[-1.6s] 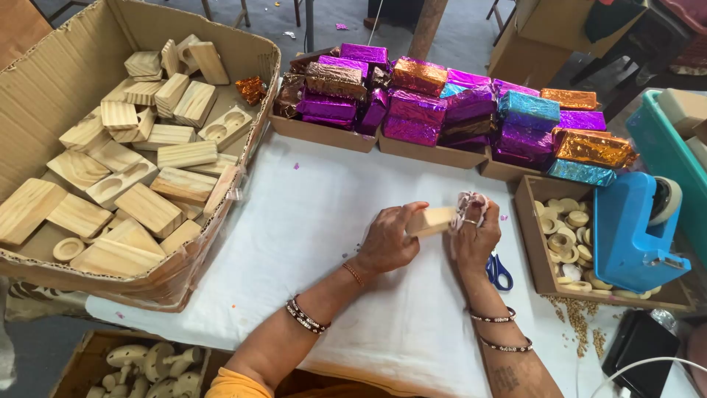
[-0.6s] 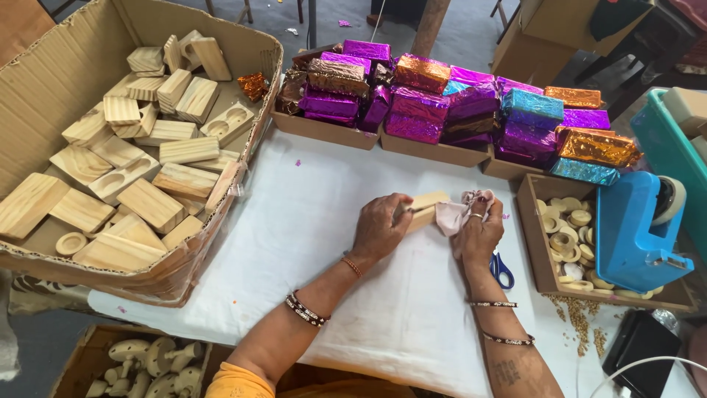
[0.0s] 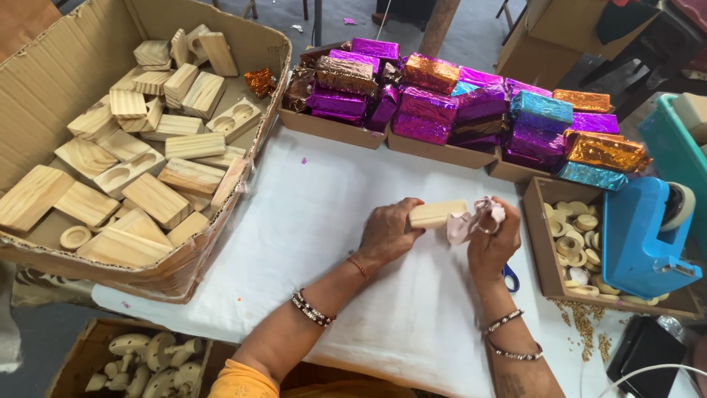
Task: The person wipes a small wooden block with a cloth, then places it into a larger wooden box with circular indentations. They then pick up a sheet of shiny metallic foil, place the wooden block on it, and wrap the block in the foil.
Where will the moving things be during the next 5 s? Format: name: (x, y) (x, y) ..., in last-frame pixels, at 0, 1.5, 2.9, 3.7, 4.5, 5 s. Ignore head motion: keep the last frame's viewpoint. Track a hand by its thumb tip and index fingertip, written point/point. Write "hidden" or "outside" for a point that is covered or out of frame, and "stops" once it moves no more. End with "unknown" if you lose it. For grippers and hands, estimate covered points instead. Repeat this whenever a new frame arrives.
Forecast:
wooden box with swivel lid: (437, 214) (431, 213) (423, 208) hidden (407, 198) (420, 210)
pale pink cloth: (473, 219) (460, 211) (459, 218) (440, 227) (433, 213) (454, 204)
left hand: (425, 231)/(421, 206) (431, 237)/(428, 201) (430, 222)/(416, 193) (419, 240)/(415, 223) (404, 212)/(391, 192) (417, 226)/(402, 186)
right hand: (485, 207)/(495, 201) (440, 223)/(460, 196) (435, 227)/(437, 214) (426, 224)/(422, 214) (451, 221)/(440, 205) (459, 212)/(461, 198)

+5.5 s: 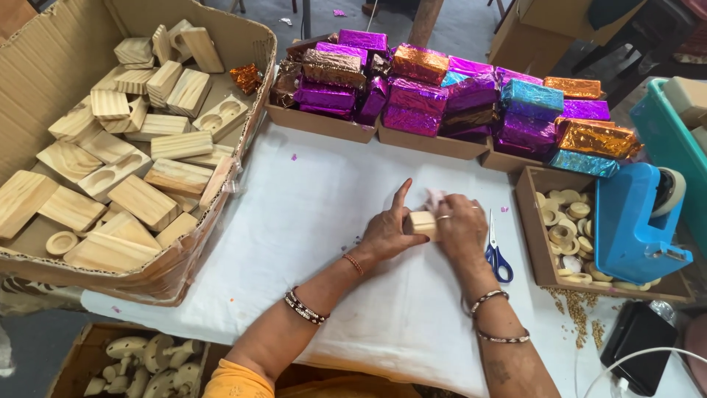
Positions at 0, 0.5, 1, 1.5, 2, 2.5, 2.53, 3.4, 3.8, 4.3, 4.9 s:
wooden box with swivel lid: (423, 224) (440, 220) (428, 213) (417, 202) (409, 200) (411, 200) (410, 202) (413, 217) (426, 217) stops
pale pink cloth: (435, 202) (392, 202) (463, 188) (434, 213) (418, 200) (443, 210) (442, 210) (414, 206) (455, 196) (452, 209) (446, 207)
left hand: (426, 242)/(406, 178) (412, 227)/(413, 189) (424, 227)/(407, 182) (435, 231)/(443, 218) (423, 220)/(423, 216) (420, 233)/(394, 177) (418, 227)/(392, 176) (416, 233)/(406, 177) (421, 239)/(407, 218) (423, 232)/(409, 210) (419, 215)/(408, 198)
right hand: (444, 203)/(446, 204) (401, 221)/(399, 201) (475, 193)/(474, 195) (445, 224)/(453, 211) (437, 220)/(424, 199) (442, 211)/(442, 202) (442, 212)/(442, 203) (419, 210)/(419, 198) (465, 196)/(465, 191) (461, 197)/(458, 195) (457, 199)/(454, 197)

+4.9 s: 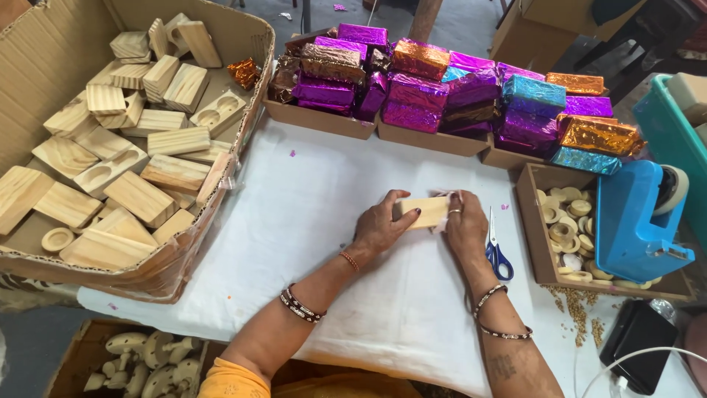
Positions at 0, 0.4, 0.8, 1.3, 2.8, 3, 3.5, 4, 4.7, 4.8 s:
wooden box with swivel lid: (423, 212) (431, 213) (430, 219) (430, 243) (416, 215) (417, 216) (422, 218) (422, 216) (430, 224) (429, 224)
pale pink cloth: (445, 206) (409, 204) (453, 198) (454, 205) (421, 199) (405, 197) (447, 203) (447, 213) (457, 212) (458, 212)
left hand: (418, 214)/(406, 196) (410, 232)/(405, 179) (425, 233)/(417, 207) (429, 263)/(430, 217) (426, 232)/(406, 178) (415, 227)/(408, 182) (417, 209)/(413, 195) (418, 216)/(409, 191) (426, 244)/(421, 188) (428, 244)/(420, 185)
right hand: (456, 197)/(454, 195) (409, 210)/(413, 200) (467, 192)/(459, 198) (470, 199)/(459, 198) (430, 215)/(434, 194) (412, 214)/(415, 197) (459, 198)/(463, 205) (453, 196)/(452, 196) (466, 195)/(462, 201) (466, 195)/(466, 197)

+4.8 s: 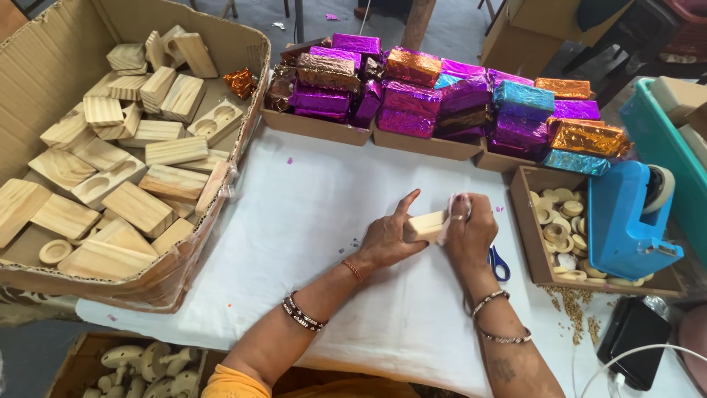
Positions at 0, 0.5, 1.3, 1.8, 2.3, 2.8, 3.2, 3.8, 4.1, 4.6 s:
wooden box with swivel lid: (426, 227) (426, 225) (441, 234) (418, 230) (416, 225) (429, 224) (427, 212) (437, 224) (415, 229) (426, 221)
pale pink cloth: (454, 214) (449, 213) (473, 213) (452, 215) (420, 219) (451, 212) (421, 250) (469, 209) (409, 206) (469, 203)
left hand: (425, 247)/(416, 189) (425, 244)/(422, 200) (440, 264)/(434, 213) (429, 247)/(412, 189) (424, 242)/(410, 190) (427, 237)/(417, 215) (427, 231)/(412, 202) (430, 247)/(428, 207) (428, 249)/(418, 224) (421, 222)/(410, 205)
right hand: (462, 197)/(462, 199) (462, 196)/(457, 199) (495, 197)/(480, 195) (430, 207)/(431, 213) (429, 215)/(431, 209) (468, 195)/(457, 202) (455, 200)/(438, 195) (479, 206)/(487, 195) (427, 205)/(428, 207) (480, 199)/(483, 195)

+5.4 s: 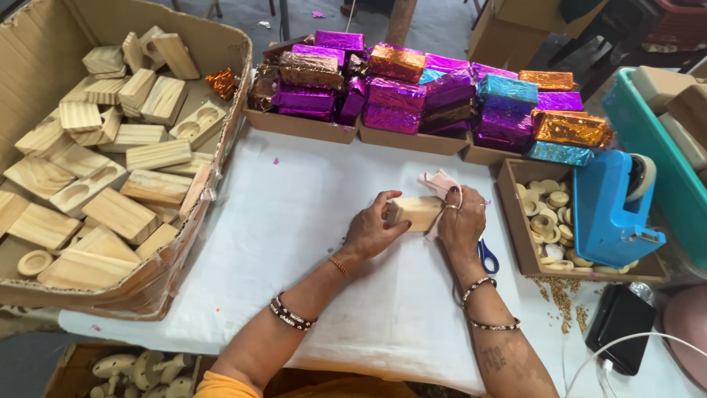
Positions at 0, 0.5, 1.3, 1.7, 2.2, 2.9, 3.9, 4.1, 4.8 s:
wooden box with swivel lid: (415, 213) (412, 221) (415, 215) (391, 202) (390, 199) (403, 214) (394, 216) (392, 218) (391, 221)
pale pink cloth: (441, 191) (427, 185) (443, 190) (457, 216) stops
left hand: (409, 227)/(398, 196) (408, 240)/(404, 213) (411, 227)/(400, 205) (379, 190)/(377, 189) (381, 189)/(388, 179) (391, 198)/(405, 216) (394, 210)/(381, 189) (392, 212)/(378, 189) (383, 211)/(374, 191)
right hand: (451, 191)/(448, 195) (435, 195)/(437, 201) (456, 191)/(453, 204) (410, 208)/(427, 182) (394, 220)/(408, 193) (435, 200)/(440, 177) (497, 193)/(500, 188) (527, 197)/(527, 187) (540, 187)/(547, 185)

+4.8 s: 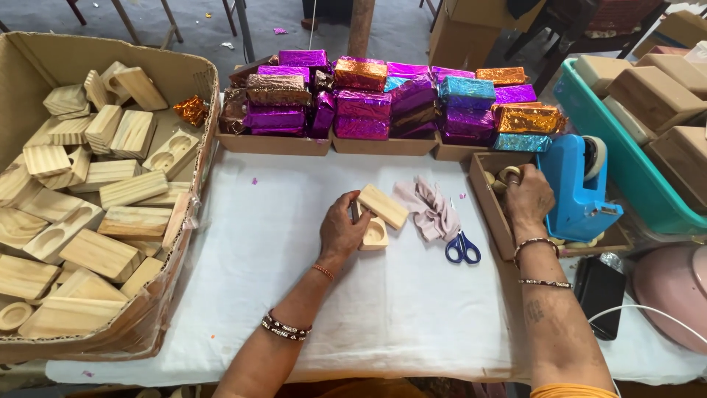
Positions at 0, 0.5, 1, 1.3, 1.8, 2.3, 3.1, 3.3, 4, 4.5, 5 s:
small round wooden cup: hidden hidden hidden hidden hidden hidden (506, 172) (547, 162) (547, 159) (548, 162) (528, 159)
left hand: (368, 213)/(357, 194) (370, 212)/(359, 193) (369, 213)/(360, 194) (370, 214)/(360, 195) (371, 214)/(361, 195) (370, 215)/(362, 196) (370, 215)/(362, 196) (370, 215)/(362, 196) (369, 215)/(362, 196) (384, 226)/(375, 188) (382, 223)/(379, 193)
right hand: (515, 170)/(522, 169) (487, 193)/(487, 172) (486, 194)/(488, 168) (487, 196)/(485, 173) (488, 198)/(486, 175) (494, 194)/(487, 174) (505, 184)/(512, 171) (544, 162)/(552, 157) (547, 159)/(557, 153) (539, 158)/(554, 158) (518, 160)/(531, 153)

